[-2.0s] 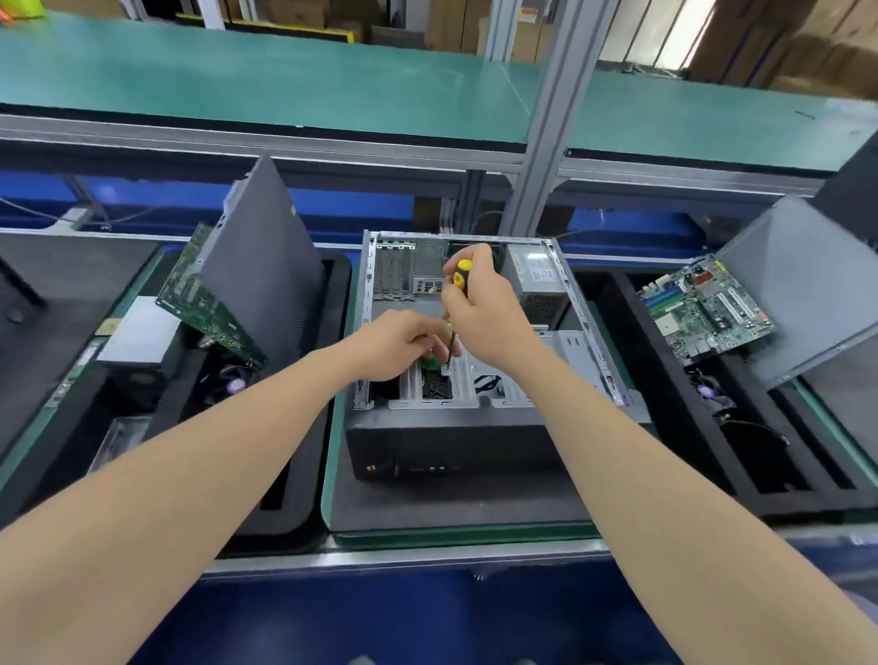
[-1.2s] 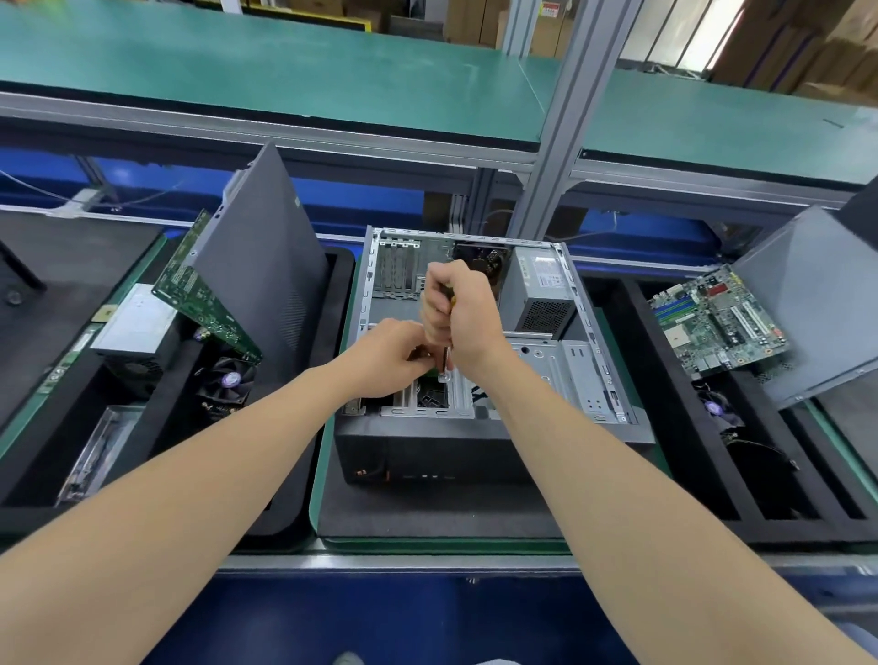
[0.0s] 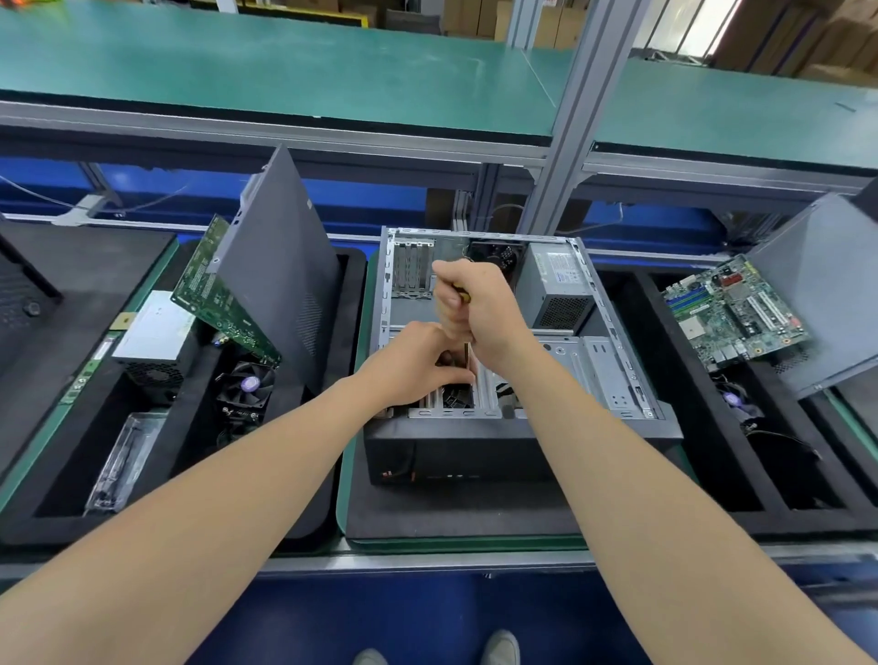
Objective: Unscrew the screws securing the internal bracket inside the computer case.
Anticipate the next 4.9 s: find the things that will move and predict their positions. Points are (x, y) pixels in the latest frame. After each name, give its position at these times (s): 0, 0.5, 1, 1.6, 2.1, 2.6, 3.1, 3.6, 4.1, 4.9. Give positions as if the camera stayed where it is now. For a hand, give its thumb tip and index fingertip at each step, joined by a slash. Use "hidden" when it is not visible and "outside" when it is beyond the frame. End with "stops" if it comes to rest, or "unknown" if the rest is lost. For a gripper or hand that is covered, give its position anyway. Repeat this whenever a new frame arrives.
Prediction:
yellow and black screwdriver: (465, 315) (479, 310) (477, 312) (483, 300) (472, 310) (471, 303) (480, 295) (469, 303) (470, 310) (478, 304)
right hand: (436, 270)/(459, 306) (450, 276)/(469, 300) (480, 266)/(472, 297) (457, 269)/(484, 289) (477, 262)/(460, 295) (439, 276)/(468, 295) (499, 252)/(460, 284) (447, 270)/(468, 301) (457, 258)/(453, 287) (444, 268)/(474, 301)

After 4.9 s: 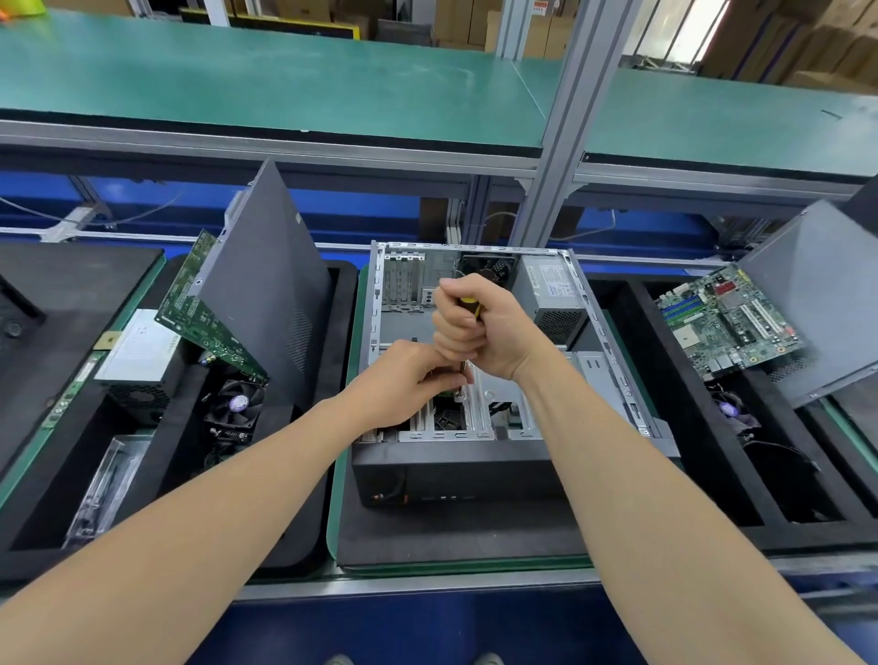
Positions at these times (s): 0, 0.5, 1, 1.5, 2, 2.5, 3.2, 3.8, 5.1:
left hand: (465, 376)/(468, 378) (457, 371)/(478, 389) (465, 371)/(465, 377) (467, 371)/(466, 382) (465, 372)/(463, 374) (465, 372)/(458, 380) (465, 375)/(460, 380) (467, 376)/(454, 386) (473, 350)/(447, 361)
right hand: (433, 288)/(464, 322) (467, 278)/(449, 311) (435, 283)/(464, 314) (462, 269)/(448, 311) (450, 279)/(459, 317) (452, 270)/(454, 305) (445, 280)/(463, 316) (446, 272)/(454, 312) (459, 261)/(449, 303)

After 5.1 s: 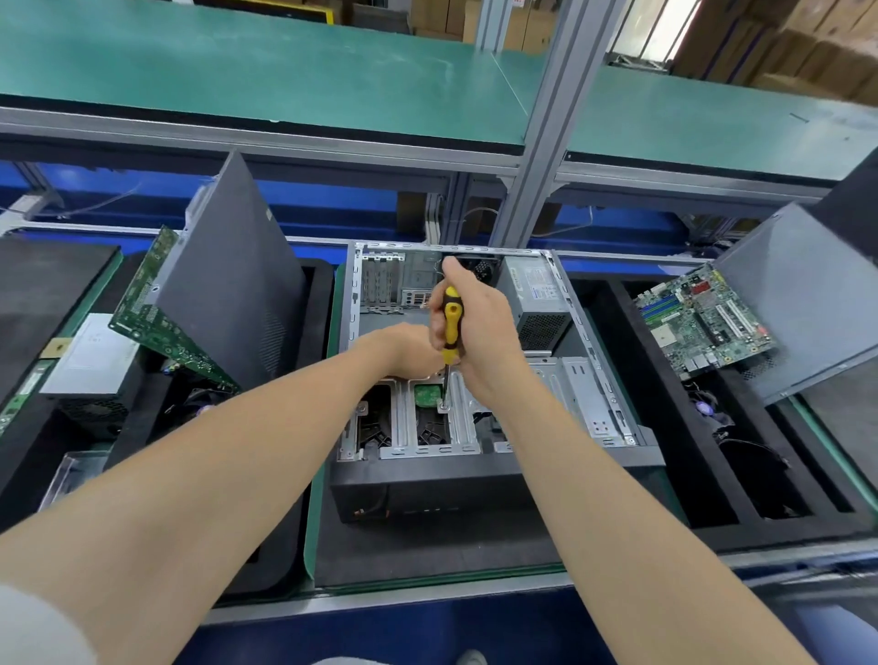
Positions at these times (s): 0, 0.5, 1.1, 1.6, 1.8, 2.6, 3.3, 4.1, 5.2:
yellow and black screwdriver: (451, 333) (451, 331) (454, 335) (456, 327) (464, 326) (465, 343) (473, 334) (463, 335) (465, 325)
left hand: (456, 358)/(430, 369) (436, 352)/(426, 366) (455, 354)/(428, 370) (449, 356)/(431, 366) (448, 353)/(434, 366) (444, 360)/(427, 368) (450, 357)/(430, 371) (439, 362)/(425, 369) (440, 364)/(420, 368)
right hand: (443, 267)/(433, 312) (438, 269)/(449, 312) (448, 273)/(440, 307) (436, 287)/(454, 326) (440, 291)/(468, 324) (458, 304)/(457, 343) (450, 293)/(462, 328) (464, 284)/(458, 333) (485, 286)/(468, 312)

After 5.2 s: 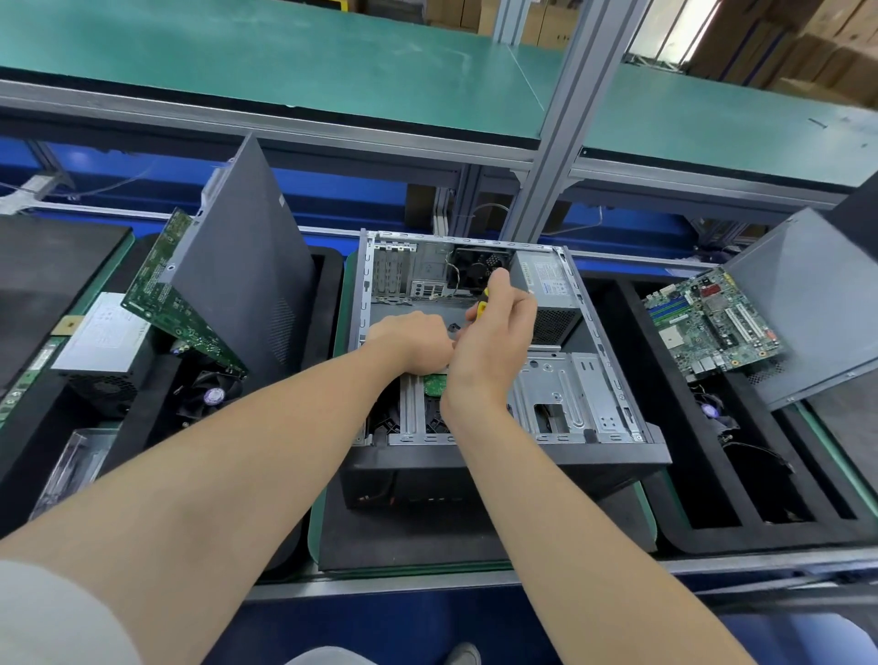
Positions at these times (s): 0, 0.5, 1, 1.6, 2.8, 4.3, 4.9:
yellow and black screwdriver: (479, 315) (467, 321) (477, 323) (478, 310) (459, 333) (473, 313) (473, 317)
right hand: (500, 277)/(481, 302) (459, 275)/(432, 305) (464, 274)/(431, 304) (497, 285)/(469, 310) (447, 288)/(442, 302) (461, 250)/(459, 293) (463, 255)/(459, 298)

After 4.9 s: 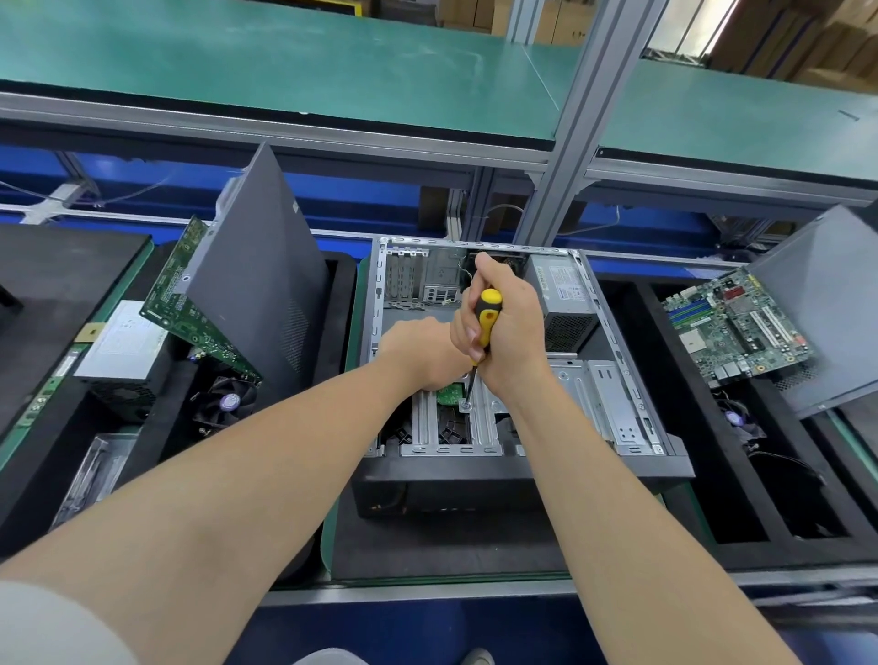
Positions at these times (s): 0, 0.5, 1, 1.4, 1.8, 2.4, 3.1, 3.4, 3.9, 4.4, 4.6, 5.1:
yellow and black screwdriver: (486, 326) (491, 326) (486, 321) (487, 326) (501, 325) (516, 324) (527, 324) (601, 334) (841, 388) (814, 464) (819, 446) (748, 291)
small metal bracket: (465, 404) (465, 404) (465, 404) (465, 404) (465, 404) hidden hidden (550, 343) (781, 399) (712, 480) (692, 503) hidden
left hand: (463, 350)/(446, 363) (470, 353)/(449, 364) (463, 358)/(444, 364) (468, 353)/(447, 365) (485, 345)/(472, 361) (472, 409)/(473, 408) (482, 360)/(475, 366) (549, 334)/(540, 338) (793, 412)/(781, 398) (716, 502)/(729, 495) (719, 460)/(726, 457) (629, 337)/(668, 327)
right hand: (475, 263)/(472, 307) (511, 259)/(478, 312) (486, 267)/(471, 320) (466, 311)/(487, 325) (473, 296)/(494, 308) (486, 289)/(506, 314) (502, 284)/(523, 310) (573, 295)/(584, 319) (810, 356)/(827, 386) (800, 443)/(790, 473) (811, 421)/(792, 452) (731, 281)/(731, 291)

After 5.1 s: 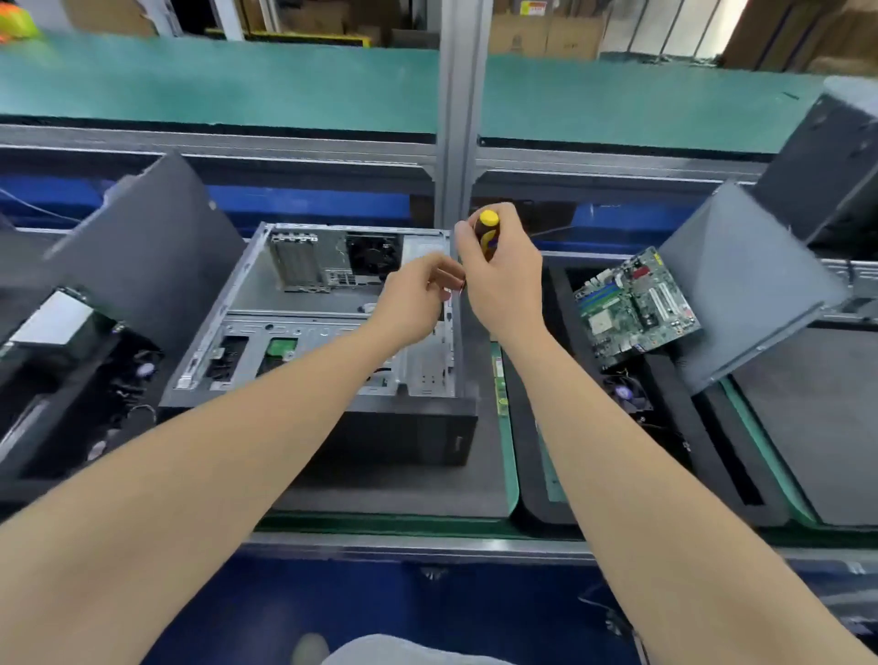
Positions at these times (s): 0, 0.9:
yellow and black screwdriver: (486, 236) (195, 270)
left hand: (423, 289)/(460, 280) (162, 323)/(201, 326)
right hand: (466, 227)/(472, 237) (174, 262)/(197, 269)

